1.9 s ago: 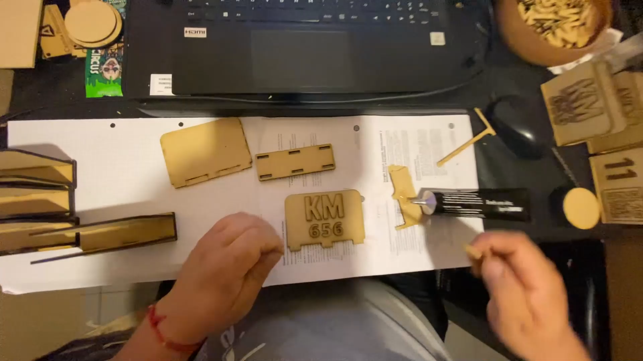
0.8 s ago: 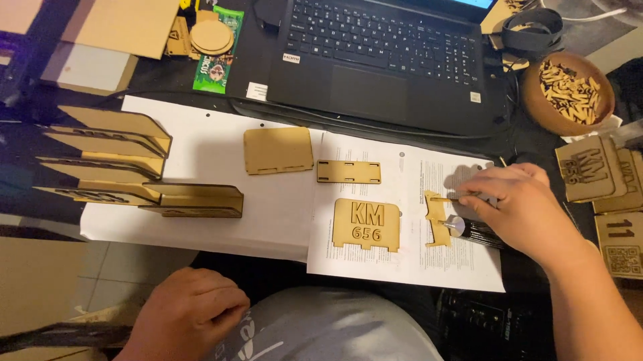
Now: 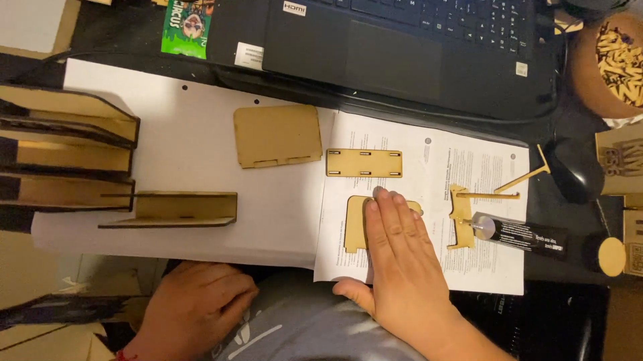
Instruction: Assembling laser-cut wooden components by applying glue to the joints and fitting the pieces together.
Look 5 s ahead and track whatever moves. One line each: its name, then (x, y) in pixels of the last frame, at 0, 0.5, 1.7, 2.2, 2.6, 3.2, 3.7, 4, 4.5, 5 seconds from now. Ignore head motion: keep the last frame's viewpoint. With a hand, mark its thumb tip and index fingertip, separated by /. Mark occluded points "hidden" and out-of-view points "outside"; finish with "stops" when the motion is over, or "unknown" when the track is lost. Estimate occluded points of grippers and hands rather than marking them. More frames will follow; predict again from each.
wooden panel with KM 656 lettering: (364, 221) (364, 221) (394, 308) (415, 350) outside outside outside outside outside outside
left hand: (253, 290)/(251, 290) (249, 296)/(250, 300) (396, 340)/(389, 332) outside outside outside outside outside outside outside
right hand: (331, 289)/(370, 206) (407, 265)/(423, 199) outside/(458, 284) outside/(456, 358) outside outside outside outside unknown

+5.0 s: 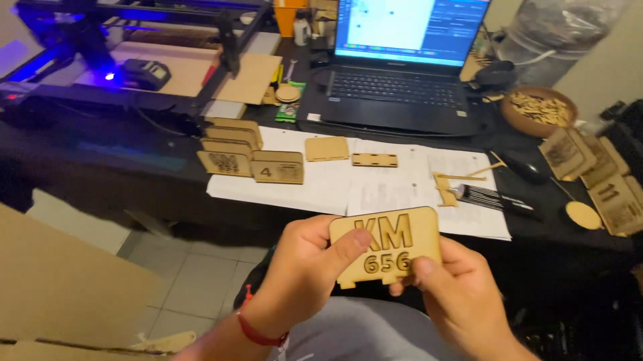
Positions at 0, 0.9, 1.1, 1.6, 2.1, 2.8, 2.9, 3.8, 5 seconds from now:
wooden panel with KM 656 lettering: (385, 246) (396, 252) (397, 253) (397, 259) (398, 260) (399, 259) (399, 258) (396, 261) (394, 265)
left hand: (367, 235)/(376, 247) (397, 271)/(394, 251) (395, 270)/(393, 255) (397, 276)/(382, 263) (396, 278)/(382, 263) (392, 282)/(403, 280) (368, 267)/(371, 221) (370, 277)/(380, 273) (376, 282)/(365, 214)
right hand: (417, 262)/(397, 253) (410, 278)/(401, 259) (410, 277)/(401, 260) (409, 279)/(402, 257) (409, 280)/(402, 260) (415, 279)/(402, 274) (416, 278)/(402, 262) (414, 285)/(399, 271) (403, 290)/(396, 271)

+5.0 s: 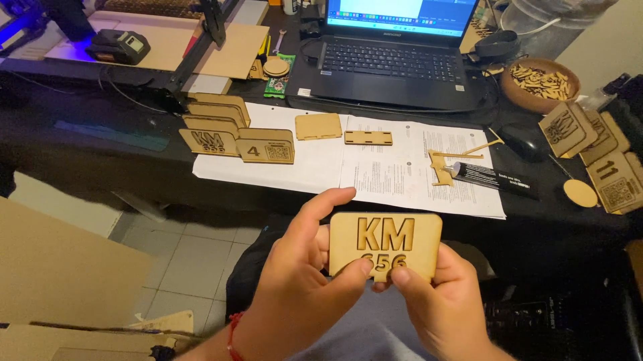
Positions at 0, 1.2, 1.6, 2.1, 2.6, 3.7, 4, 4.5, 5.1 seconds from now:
wooden panel with KM 656 lettering: (385, 246) (378, 259) (367, 228) (369, 175) (380, 167) (363, 187) (366, 189) (394, 170) (399, 187)
thin wooden glue applicator stick: (457, 154) (457, 154) (457, 154) (454, 147) (456, 148) (466, 130) (481, 116) (458, 143) (452, 164)
left hand: (366, 264)/(354, 193) (368, 249)/(373, 240) (363, 216)/(374, 217) (366, 167)/(372, 165) (377, 159)/(381, 160) (359, 182)/(364, 179) (362, 182)/(366, 177) (390, 161)/(398, 160) (398, 175)/(408, 177)
right hand: (394, 271)/(388, 252) (399, 270)/(393, 271) (419, 234)/(410, 221) (462, 155)/(462, 155) (467, 156)/(460, 153) (476, 138)/(469, 143) (495, 126)/(481, 138) (478, 161)/(472, 157) (475, 182)/(470, 175)

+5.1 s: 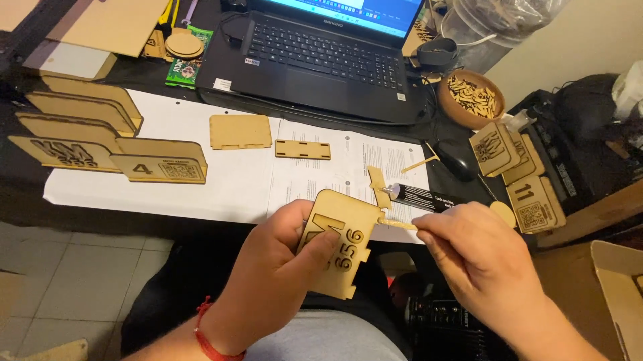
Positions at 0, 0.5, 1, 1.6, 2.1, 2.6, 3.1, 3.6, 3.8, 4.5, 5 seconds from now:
wooden panel with KM 656 lettering: (338, 244) (344, 259) (345, 260) (297, 239) (289, 237) (284, 239) (288, 239) (287, 242) (281, 241) (283, 242) (295, 243)
thin wooden glue applicator stick: (402, 225) (405, 245) (409, 241) (398, 174) (391, 181) (390, 176) (394, 173) (390, 181) (388, 181) (394, 166) (417, 158)
left hand: (336, 233)/(348, 226) (339, 248)/(349, 244) (341, 248)/(351, 246) (290, 231)/(302, 230) (281, 229)/(293, 224) (277, 231)/(290, 223) (281, 232)/(291, 230) (279, 235)/(292, 226) (274, 233)/(287, 224) (276, 234)/(289, 222) (288, 234)/(297, 232)
right hand: (423, 237)/(418, 226) (429, 256)/(422, 241) (436, 248)/(427, 237) (412, 167)/(404, 169) (399, 177)/(393, 177) (402, 167)/(399, 176) (412, 169)/(405, 171) (399, 175)/(396, 175) (398, 179)/(393, 178) (407, 164)/(399, 166) (434, 158)/(427, 178)

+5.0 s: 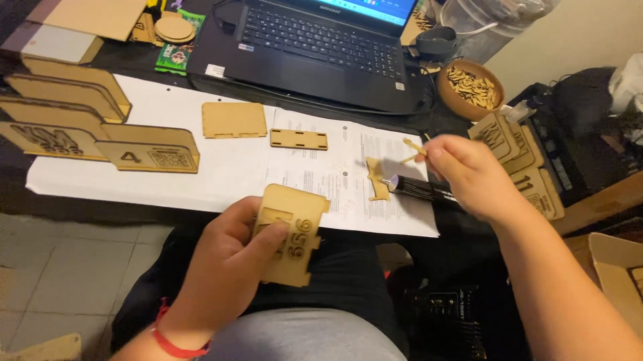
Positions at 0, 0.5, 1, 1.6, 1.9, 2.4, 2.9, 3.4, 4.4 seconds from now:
wooden panel with KM 656 lettering: (289, 235) (320, 227) (325, 228) (328, 232) (328, 233) (328, 228) (329, 226) (334, 227) (332, 230)
thin wooden glue applicator stick: (416, 147) (376, 239) (375, 241) (376, 244) (377, 255) (376, 263) (364, 275) (365, 285) (364, 281)
left hand: (283, 225)/(292, 224) (310, 219)/(322, 224) (315, 221)/(323, 228) (317, 223)/(324, 234) (318, 223)/(329, 229) (317, 219)/(317, 234) (319, 217)/(317, 234) (323, 221)/(323, 233) (322, 220)/(317, 237)
right hand: (433, 148)/(425, 168) (397, 251)/(390, 238) (396, 252)/(387, 236) (397, 253)/(388, 239) (397, 262)/(388, 255) (397, 268)/(387, 260) (384, 285)/(380, 276) (382, 284)/(389, 307) (382, 286)/(382, 298)

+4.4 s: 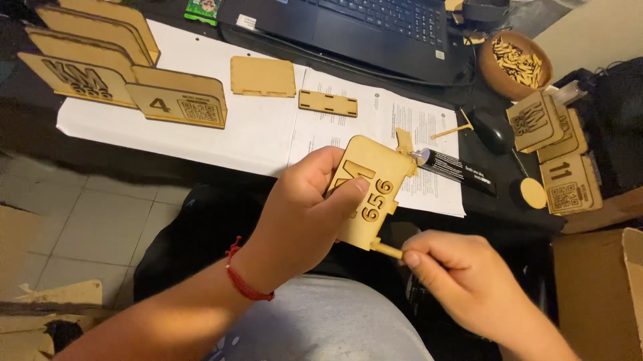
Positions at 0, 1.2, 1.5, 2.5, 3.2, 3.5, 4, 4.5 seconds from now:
wooden panel with KM 656 lettering: (368, 193) (370, 230) (341, 209) (310, 193) (319, 196) (337, 198) (339, 202) (340, 207)
thin wooden glue applicator stick: (390, 251) (500, 207) (468, 149) (418, 144) (444, 143) (412, 195) (408, 201) (404, 208)
left hand: (358, 182)/(350, 199) (342, 222)/(365, 236) (313, 217)/(337, 213) (274, 195)/(304, 190) (309, 200)/(310, 198) (326, 203)/(324, 207) (329, 206)/(328, 209) (329, 208)/(328, 209)
right hand: (409, 257)/(407, 270) (511, 216)/(491, 221) (486, 156)/(482, 153) (431, 140)/(423, 142) (462, 150)/(452, 156) (434, 217)/(429, 203) (428, 221)/(426, 210) (423, 226)/(419, 213)

